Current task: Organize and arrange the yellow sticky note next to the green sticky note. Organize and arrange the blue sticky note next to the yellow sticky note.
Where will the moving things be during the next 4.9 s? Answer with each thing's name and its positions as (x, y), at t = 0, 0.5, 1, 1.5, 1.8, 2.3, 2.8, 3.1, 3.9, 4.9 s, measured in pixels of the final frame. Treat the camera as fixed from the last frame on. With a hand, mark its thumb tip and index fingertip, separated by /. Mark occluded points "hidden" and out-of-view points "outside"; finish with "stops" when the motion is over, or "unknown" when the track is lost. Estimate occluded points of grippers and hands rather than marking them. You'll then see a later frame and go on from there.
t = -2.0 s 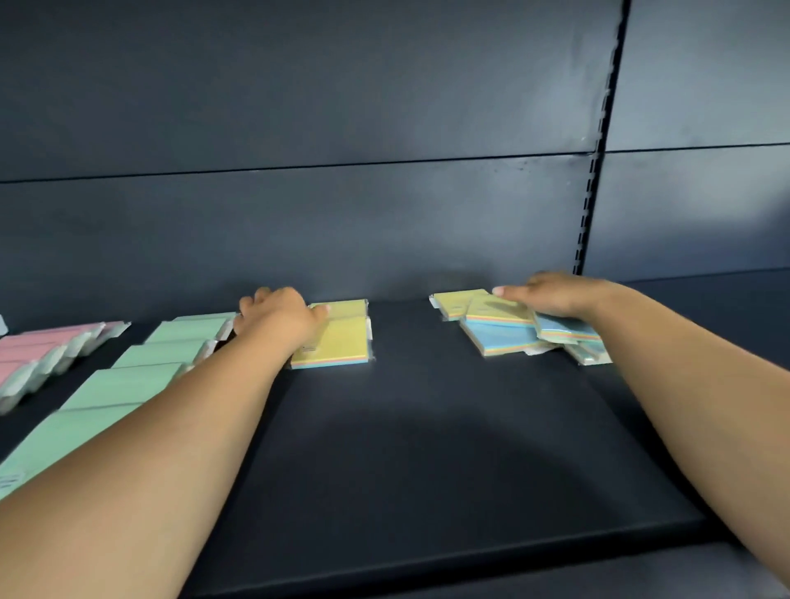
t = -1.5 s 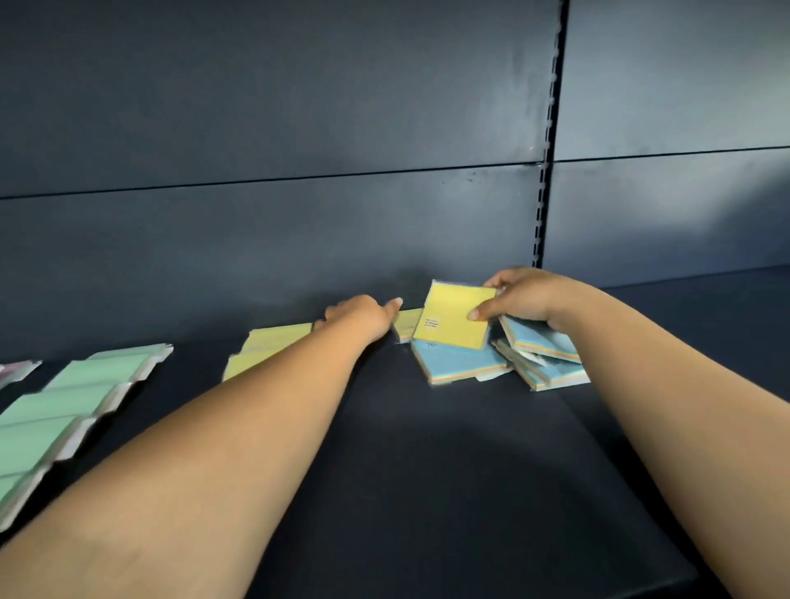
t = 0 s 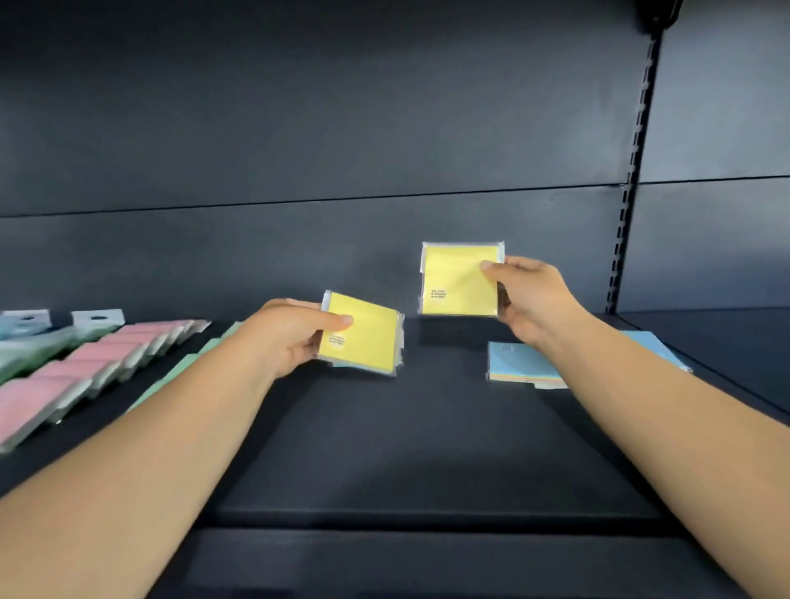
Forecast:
yellow sticky note pack: (460, 279) (428, 328) (371, 392) (375, 403) stops
yellow sticky note pack: (360, 332) (363, 367) (370, 351) stops
blue sticky note pack: (521, 363) (521, 363) (521, 363) (521, 363) (521, 363) (524, 362) (494, 338) (469, 307) (475, 298) (468, 321)
blue sticky note pack: (652, 348) (652, 348) (652, 348) (652, 348) (610, 345) (621, 331) (634, 297) (561, 285) (561, 296) (485, 334)
left hand: (351, 327)/(348, 317) (356, 347)/(337, 362) (342, 326)/(326, 369) (447, 335)/(420, 348) (534, 338)/(481, 345) (543, 364)/(485, 323) (493, 334)/(452, 292) (457, 289)/(460, 274) (458, 314)/(457, 307) (474, 298)/(454, 307)
right hand: (478, 267)/(487, 266) (443, 317)/(444, 312) (380, 375)/(416, 386) (579, 320)/(619, 353) (608, 340)/(645, 354) (609, 346)/(631, 338) (627, 300)/(633, 289) (569, 279)/(575, 277) (564, 293)/(579, 281) (510, 293)/(534, 309)

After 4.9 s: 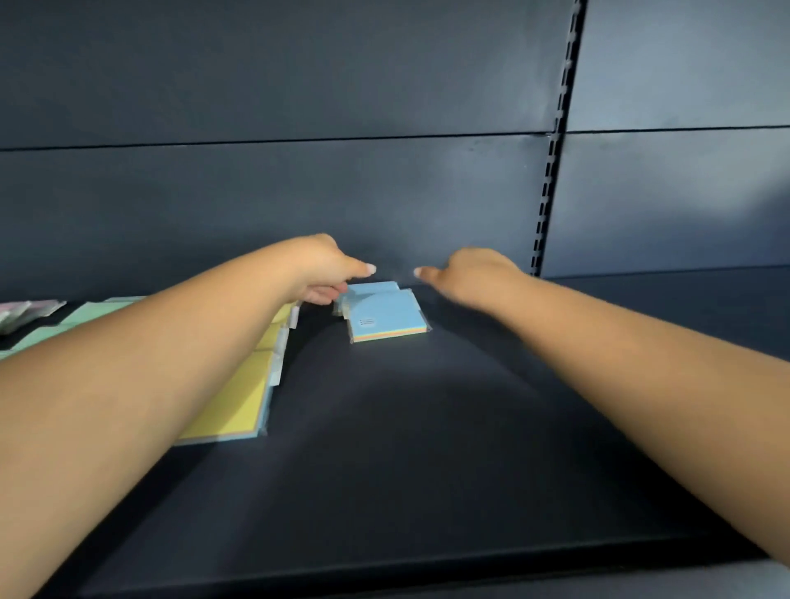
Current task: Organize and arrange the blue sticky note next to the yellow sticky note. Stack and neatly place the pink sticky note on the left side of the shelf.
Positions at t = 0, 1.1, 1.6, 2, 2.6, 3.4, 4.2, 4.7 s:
blue sticky note pack: hidden (399, 307) (378, 322) (391, 324) (391, 324) hidden hidden hidden
blue sticky note pack: hidden (484, 317) (414, 363) (415, 376) (389, 539) hidden hidden hidden
left hand: (377, 267)/(359, 278) (375, 307)/(386, 298) (338, 324)/(345, 321) (337, 285)/(336, 304) outside unknown
right hand: (419, 261)/(449, 278) (493, 313)/(493, 308) (427, 354)/(443, 354) (435, 346)/(476, 363) outside/(106, 530) unknown

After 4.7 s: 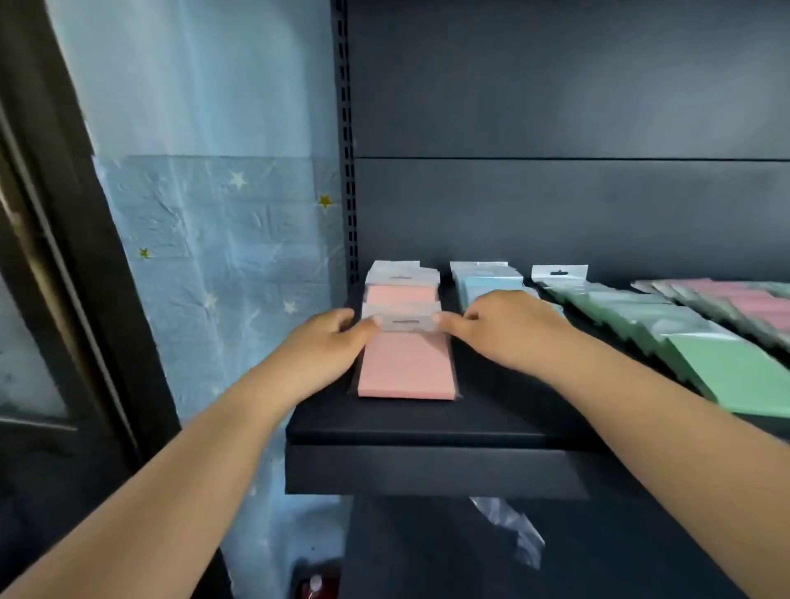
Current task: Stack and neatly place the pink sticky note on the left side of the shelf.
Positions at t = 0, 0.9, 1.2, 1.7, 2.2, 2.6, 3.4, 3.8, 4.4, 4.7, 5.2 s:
stack of pink sticky note packs: (407, 361) (407, 361) (407, 361) (407, 361) (407, 361) (411, 394) (284, 367) (285, 375) (277, 366) (280, 368) (268, 379)
pink sticky note pack: hidden hidden hidden hidden hidden hidden (395, 375) (424, 364) hidden hidden hidden
pink sticky note pack: hidden hidden hidden hidden hidden hidden (283, 341) (283, 341) (283, 341) (355, 341) (176, 364)
left hand: (380, 312)/(374, 323) (362, 271)/(372, 278) (358, 284)/(374, 285) (351, 291)/(371, 292) (367, 267)/(390, 277) (330, 315)/(346, 325) (261, 340)/(265, 338) (261, 343)/(268, 343) (256, 356)/(261, 324) (261, 360)/(263, 333) (233, 347)/(277, 328)
right hand: (431, 310)/(484, 341) (359, 250)/(368, 281) (368, 254)/(389, 283) (381, 267)/(403, 292) (427, 269)/(452, 299) (348, 382)/(435, 403) (397, 309)/(421, 344) (416, 353)/(479, 354) (395, 314)/(435, 332) (397, 338)/(477, 351) (335, 343)/(373, 337)

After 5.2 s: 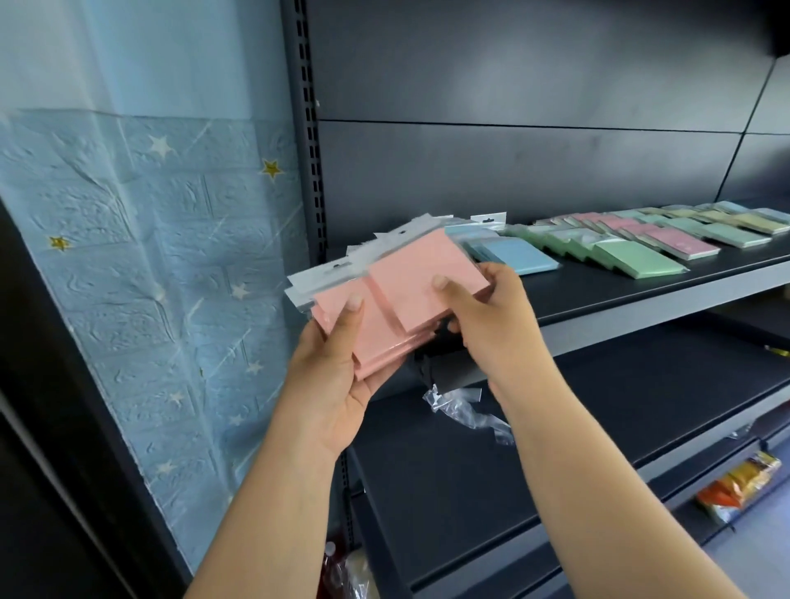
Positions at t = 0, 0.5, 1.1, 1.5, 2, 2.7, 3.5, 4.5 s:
stack of pink sticky note packs: (368, 321) (380, 252) (371, 253) (351, 164) (362, 213) (356, 216) (357, 216) (377, 214)
stack of pink sticky note packs: hidden hidden (441, 274) (441, 274) (441, 274) (441, 274) (441, 274) (491, 290)
left hand: (363, 288)/(369, 273) (361, 252)/(351, 224) (356, 259)/(345, 227) (335, 172)/(341, 145) (349, 221)/(335, 201) (347, 222)/(335, 209) (350, 223)/(336, 214) (472, 268)/(454, 291)
right hand: (437, 271)/(456, 264) (420, 227)/(401, 246) (394, 267)/(380, 252) (373, 176)/(361, 161) (381, 220)/(373, 207) (359, 222)/(368, 249) (370, 219)/(386, 246) (475, 281)/(510, 300)

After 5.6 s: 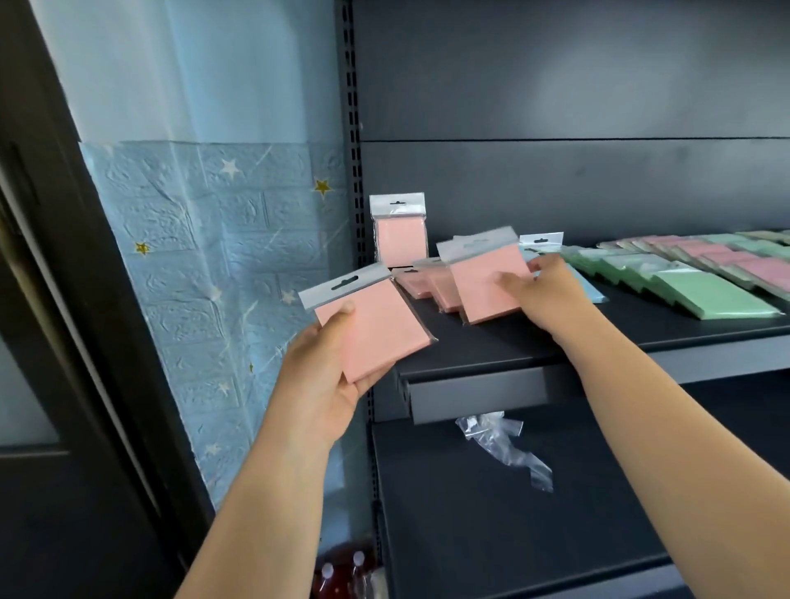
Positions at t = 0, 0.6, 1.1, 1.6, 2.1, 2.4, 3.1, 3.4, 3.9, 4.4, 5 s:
stack of pink sticky note packs: (370, 325) (373, 322) (366, 316) (369, 315) (375, 300) (394, 281) (359, 296) (359, 300) (361, 303) (345, 315) (366, 296)
pink sticky note pack: (442, 285) (442, 285) (458, 284) (465, 261) hidden hidden hidden hidden hidden hidden hidden
pink sticky note pack: hidden hidden hidden hidden hidden hidden (458, 282) (445, 250) hidden hidden hidden
pink sticky note pack: (412, 283) (412, 283) (412, 283) (412, 283) (412, 283) (412, 283) (412, 283) (412, 283) (416, 282) (419, 282) (373, 276)
left hand: (354, 298)/(362, 295) (353, 307)/(357, 294) (346, 305)/(350, 297) (347, 299)/(350, 296) (366, 298)/(357, 279) (392, 289)/(372, 264) (353, 289)/(346, 276) (346, 284)/(350, 283) (362, 289)/(360, 284) (337, 304)/(335, 302) (357, 279)/(355, 272)
right hand: (491, 266)/(519, 266) (436, 260)/(452, 288) (447, 286)/(489, 280) (478, 256)/(486, 255) (391, 278)/(391, 272) (411, 284)/(402, 271) (446, 277)/(477, 277) (469, 248)/(461, 252) (391, 244)/(401, 275) (406, 281)/(455, 275) (385, 275)/(392, 284)

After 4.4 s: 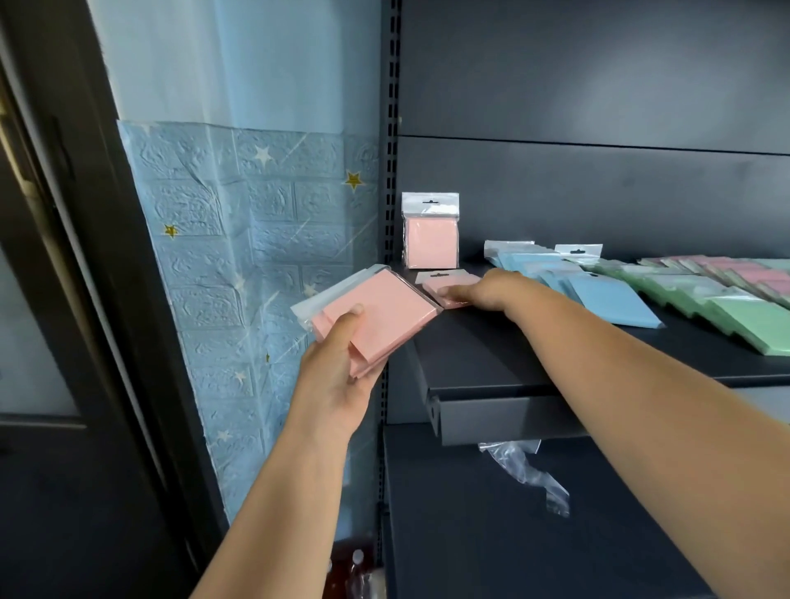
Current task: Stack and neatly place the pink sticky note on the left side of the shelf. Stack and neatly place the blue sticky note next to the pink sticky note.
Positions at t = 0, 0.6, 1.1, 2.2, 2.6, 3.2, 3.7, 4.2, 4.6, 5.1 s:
stack of pink sticky note packs: (373, 317) (397, 299) (469, 296) (457, 257) (433, 238) (435, 244) (436, 244) (443, 237) stops
pink sticky note pack: (449, 287) (409, 279) hidden hidden hidden hidden hidden hidden hidden hidden
bunch of blue sticky note packs with hang tabs: (580, 288) (580, 288) (580, 288) (580, 288) (580, 288) (580, 288) (580, 288) (580, 288) (694, 251) (704, 253)
left hand: (366, 305)/(363, 303) (389, 281)/(387, 273) (490, 306)/(440, 242) (444, 271)/(431, 253) (423, 248)/(418, 241) (428, 249)/(399, 236) (430, 250)/(400, 237) (512, 259)/(487, 263) (549, 263)/(529, 263) (593, 274)/(572, 258)
right hand: (436, 285)/(487, 282) (418, 279)/(426, 289) (470, 320)/(461, 277) (471, 275)/(465, 271) (444, 254)/(442, 252) (435, 250)/(438, 248) (443, 236)/(460, 241) (548, 250)/(538, 263) (520, 231)/(514, 238) (510, 249)/(513, 276)

